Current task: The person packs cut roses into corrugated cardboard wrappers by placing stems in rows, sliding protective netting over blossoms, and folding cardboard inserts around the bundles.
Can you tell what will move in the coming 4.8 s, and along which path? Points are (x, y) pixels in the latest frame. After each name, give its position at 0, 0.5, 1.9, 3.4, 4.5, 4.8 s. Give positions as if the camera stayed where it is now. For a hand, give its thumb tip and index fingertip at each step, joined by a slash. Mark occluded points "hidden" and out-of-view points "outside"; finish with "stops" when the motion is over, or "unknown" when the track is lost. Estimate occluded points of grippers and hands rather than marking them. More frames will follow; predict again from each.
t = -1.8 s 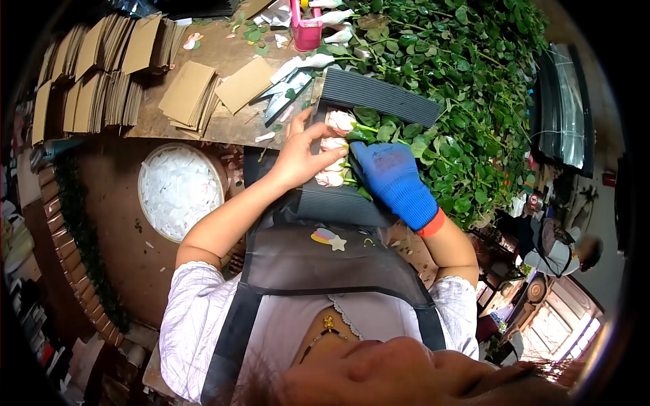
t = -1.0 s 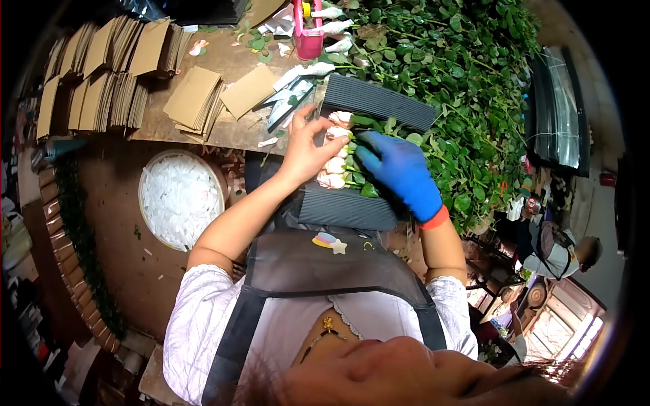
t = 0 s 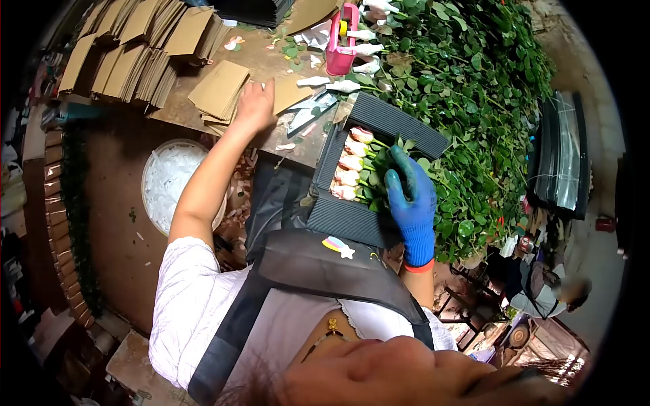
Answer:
pink rose bundle in black corrugated wrapper: (374, 171) (378, 190) (381, 166) (364, 165) (361, 163) (359, 162)
brown cardboard insert: (284, 93) (371, 162) (368, 141) hidden hidden hidden
black metal stapler: (311, 113) (311, 113) (311, 113) (316, 113) (293, 180) (302, 175)
left hand: (269, 113)/(269, 83) (351, 196)/(350, 137) (346, 206)/(370, 189) (308, 140)/(306, 121) (280, 181)/(285, 168) (285, 167)/(284, 165)
right hand: (392, 174)/(397, 152) (384, 176)/(378, 180) (387, 164)/(389, 159) (381, 195)/(374, 164) stops

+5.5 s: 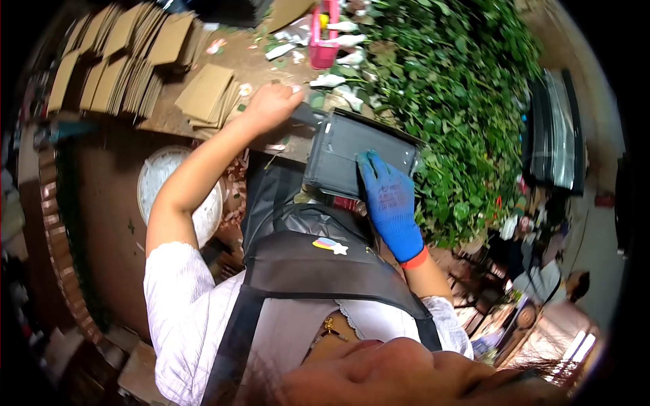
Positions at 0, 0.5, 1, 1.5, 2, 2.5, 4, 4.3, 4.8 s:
pink rose bundle in black corrugated wrapper: (361, 157) (387, 164) (372, 165) (370, 164) (388, 163) (388, 163) (367, 163) stops
black metal stapler: (307, 114) (334, 191) (442, 188) (398, 206) (363, 179) (287, 99) (273, 99) stops
left hand: (288, 104)/(295, 96) (355, 236)/(366, 164) (369, 194)/(397, 154) (371, 186)/(394, 157) (382, 202)/(374, 143) (291, 105)/(290, 80) (331, 147)/(312, 146) (324, 33)/(317, 42) (310, 68)/(316, 81)
right hand: (373, 181)/(365, 157) (337, 218)/(362, 163) (424, 211)/(444, 183) (394, 233)/(413, 215) (387, 222)/(396, 184) (431, 206)/(444, 184) (419, 188)/(423, 167) (393, 123)/(398, 92) (335, 104)/(339, 103)

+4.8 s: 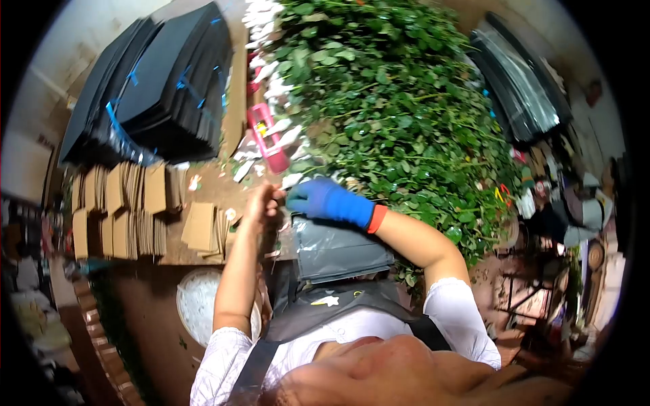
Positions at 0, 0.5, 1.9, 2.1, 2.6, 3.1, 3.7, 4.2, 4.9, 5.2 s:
pink rose bundle in black corrugated wrapper: (340, 244) (340, 244) (345, 232) (341, 236) (430, 249) (469, 349) (507, 350) (538, 355) (547, 328) (538, 347)
rose with white netted blossom: hidden hidden hidden hidden hidden hidden hidden hidden (435, 181) (472, 214)
left hand: (267, 180)/(279, 187) (303, 160)/(308, 157) (273, 252)/(272, 243) (273, 261)/(272, 250) (371, 280)/(389, 230) (431, 312)/(441, 298) (393, 194)/(392, 184) (414, 202)/(423, 183) (437, 176)/(438, 163) (467, 213)/(476, 213)
right hand: (292, 207)/(298, 202) (319, 228)/(311, 219) (293, 288)/(281, 264) (298, 288)/(303, 268) (463, 298)/(435, 290) (501, 347)/(499, 322) (511, 366)/(517, 343) (537, 349)/(542, 328) (552, 338)/(553, 322) (535, 358)/(537, 337)

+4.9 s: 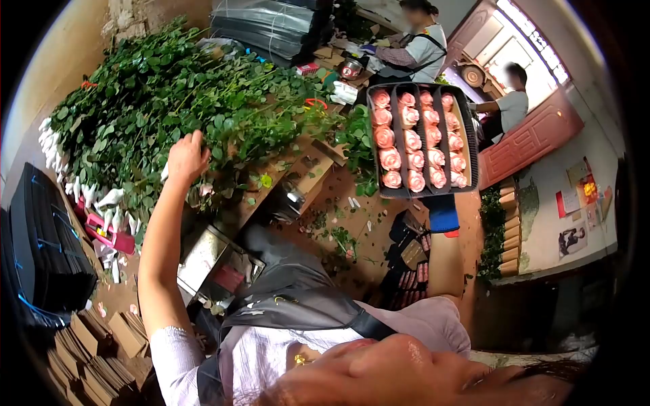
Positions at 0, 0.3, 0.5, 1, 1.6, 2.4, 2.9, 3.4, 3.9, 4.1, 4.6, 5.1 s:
pink rose bundle in black corrugated wrapper: (419, 142) (402, 162) (400, 175) (422, 164) (455, 278) hidden hidden hidden hidden hidden hidden hidden
black corrugated wrapper sheet: hidden hidden hidden hidden hidden hidden hidden hidden hidden (30, 256) (53, 206) (180, 265)
rose with white netted blossom: (208, 154) (250, 146) (241, 139) (186, 177) hidden hidden hidden hidden hidden hidden hidden hidden
left hand: (206, 149)/(197, 141) (247, 149)/(252, 142) (242, 135)/(249, 127) (181, 202)/(179, 190) (155, 205)/(155, 198) (170, 227)/(159, 219) (93, 286)/(78, 277) unknown
right hand: (441, 143)/(427, 133) (425, 174)/(404, 158) (438, 180)/(417, 166) (447, 177)/(444, 179) (475, 295)/(471, 303) (401, 204)/(402, 204) (184, 294)/(160, 290) (215, 301)/(202, 304) (149, 300)/(116, 281) (108, 248)/(89, 217) (145, 73)/(139, 41) (165, 235)/(162, 230)

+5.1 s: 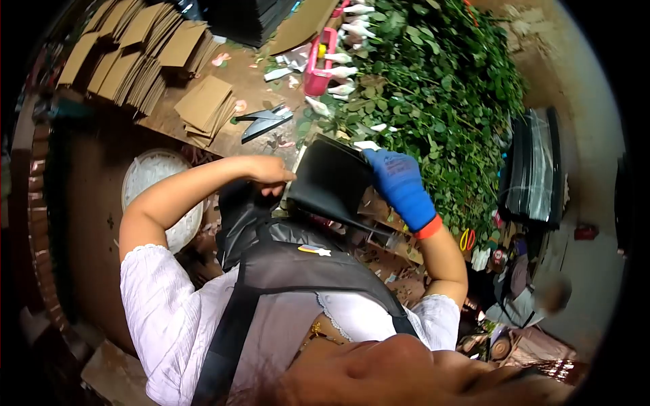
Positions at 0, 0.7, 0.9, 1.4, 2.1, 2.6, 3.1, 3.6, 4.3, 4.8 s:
black corrugated wrapper sheet: (333, 183) (334, 191) (337, 185) (349, 176) (350, 175) (343, 184) stops
brown cardboard insert: (203, 101) (203, 101) (203, 101) (196, 103) (252, 160) (318, 177) stops
rose with white netted blossom: hidden hidden hidden hidden hidden hidden hidden hidden (437, 125) (410, 112)
left hand: (293, 182)/(274, 194) (318, 202)/(336, 167) (318, 202)/(337, 167) (326, 202)/(342, 171) (321, 177)/(340, 168) (294, 178)/(305, 161) (312, 185)/(311, 180) (301, 192)/(320, 182) stops
right hand: (367, 165)/(370, 160) (345, 159)/(352, 140) (332, 179)/(339, 138) (223, 127)/(212, 103) (264, 168)/(252, 146) (322, 178)/(328, 193) (343, 203)/(350, 201) (367, 216)/(368, 205) (445, 143)/(447, 129) (426, 113)/(426, 101)

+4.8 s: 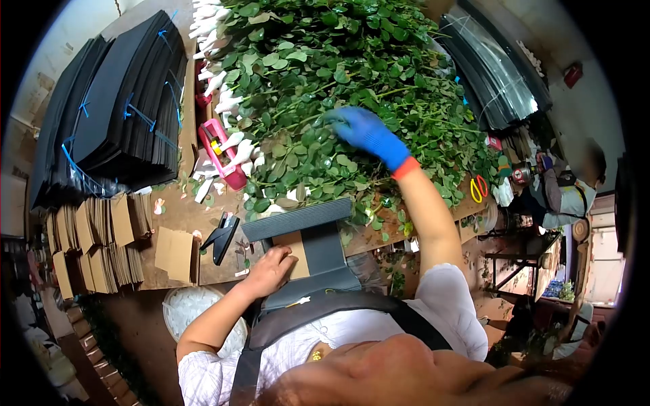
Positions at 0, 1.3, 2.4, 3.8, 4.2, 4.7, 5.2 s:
rose with white netted blossom: (320, 142) (348, 263) (352, 258) (328, 264) (332, 266) stops
pair of roses with white netted blossoms: hidden (352, 173) (318, 149) (337, 239) (339, 245) (348, 246) (343, 250)
leafy rose stem: hidden hidden hidden hidden hidden (346, 160) (300, 85)
left hand: (286, 275)/(295, 260) (292, 283)/(292, 271) (292, 281)/(292, 271) (289, 270)/(289, 260) (289, 267)/(281, 244) (291, 268)/(290, 248) (289, 256)/(287, 249)
right hand: (334, 131)/(328, 117) (375, 190)/(372, 183) (374, 116)/(358, 108) (386, 228)/(380, 217) (378, 227)/(369, 222) (382, 166)/(382, 161) (333, 91)/(327, 78)

